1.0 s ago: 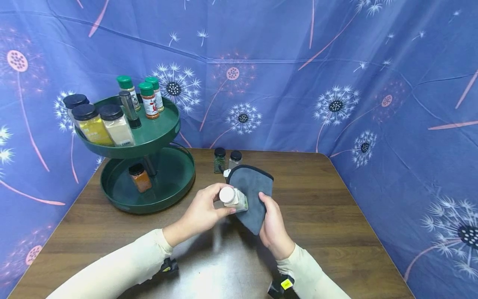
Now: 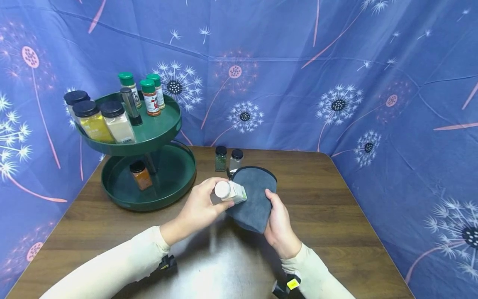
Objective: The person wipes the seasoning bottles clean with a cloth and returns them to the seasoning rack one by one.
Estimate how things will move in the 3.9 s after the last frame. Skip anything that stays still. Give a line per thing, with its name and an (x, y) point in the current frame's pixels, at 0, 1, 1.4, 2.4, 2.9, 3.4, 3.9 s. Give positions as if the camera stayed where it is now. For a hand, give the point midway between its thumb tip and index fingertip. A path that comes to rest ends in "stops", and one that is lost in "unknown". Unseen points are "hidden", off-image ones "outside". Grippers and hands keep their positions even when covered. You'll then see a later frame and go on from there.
small white-capped seasoning bottle: (231, 192) (230, 191) (225, 190) (175, 180) (146, 180) (124, 176) (116, 173)
left hand: (234, 196) (234, 193) (228, 194) (177, 180) (147, 180) (125, 179) (116, 176)

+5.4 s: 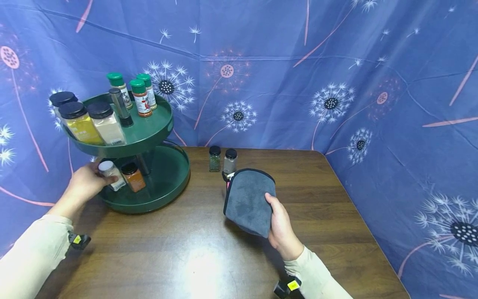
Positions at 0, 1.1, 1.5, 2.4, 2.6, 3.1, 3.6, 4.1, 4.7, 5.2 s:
black-capped bottle of green herbs: (214, 159) (214, 159) (214, 159) (214, 159) (214, 159) (214, 158) (215, 158) (213, 157) (216, 184) (222, 204)
left hand: (111, 167) (123, 164) (160, 166) (203, 154) (209, 154) (217, 154) (216, 155) (216, 154) (222, 183) (227, 206)

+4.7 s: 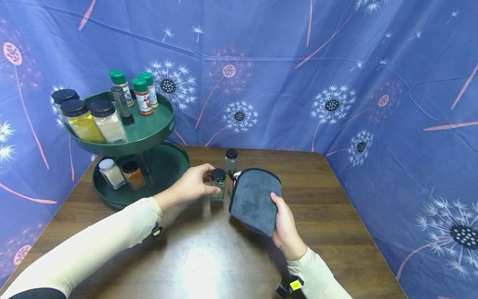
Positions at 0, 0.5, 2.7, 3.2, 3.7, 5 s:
gray cleaning cloth: (255, 200) (254, 199) (223, 197) (220, 193) (222, 200) (222, 200)
black-capped bottle of green herbs: (217, 184) (223, 204) (224, 217) hidden hidden hidden
left hand: (222, 183) (228, 207) (228, 208) (226, 206) (225, 207) (229, 210)
right hand: (274, 195) (272, 193) (235, 204) (222, 201) (233, 208) (234, 207)

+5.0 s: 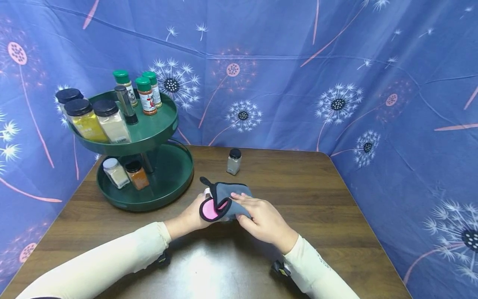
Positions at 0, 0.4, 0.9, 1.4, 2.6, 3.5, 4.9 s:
gray cleaning cloth: (226, 201) (232, 198) (242, 196) (243, 203) (245, 198) (244, 202) (254, 194)
right hand: (237, 208) (242, 209) (250, 199) (252, 202) (257, 196) (255, 199) (270, 189)

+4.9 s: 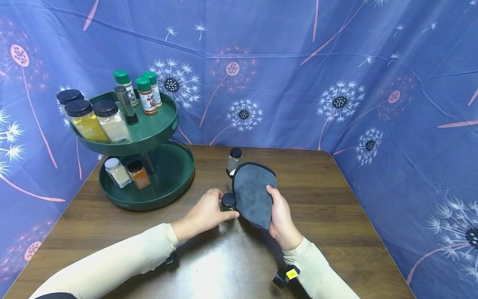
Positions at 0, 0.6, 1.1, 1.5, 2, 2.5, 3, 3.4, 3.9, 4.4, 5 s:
gray cleaning cloth: (254, 193) (248, 190) (244, 192) (242, 202) (246, 192) (241, 201) (244, 191) (242, 202) (244, 195) (247, 192) (250, 193)
right hand: (270, 188) (264, 188) (256, 193) (250, 203) (259, 192) (250, 202) (258, 191) (250, 201) (257, 192) (262, 190) (267, 189)

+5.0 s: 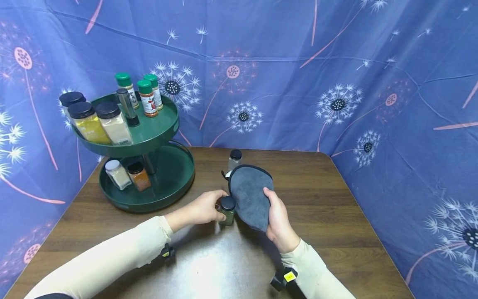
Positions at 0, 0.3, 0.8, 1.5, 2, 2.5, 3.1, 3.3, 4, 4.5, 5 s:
gray cleaning cloth: (250, 194) (252, 193) (251, 193) (247, 190) (244, 201) (246, 190) (244, 204) (245, 197) (244, 206) (246, 196) (252, 194)
right hand: (267, 190) (268, 189) (267, 188) (263, 189) (253, 200) (258, 191) (252, 204) (257, 196) (254, 208) (260, 194) (270, 190)

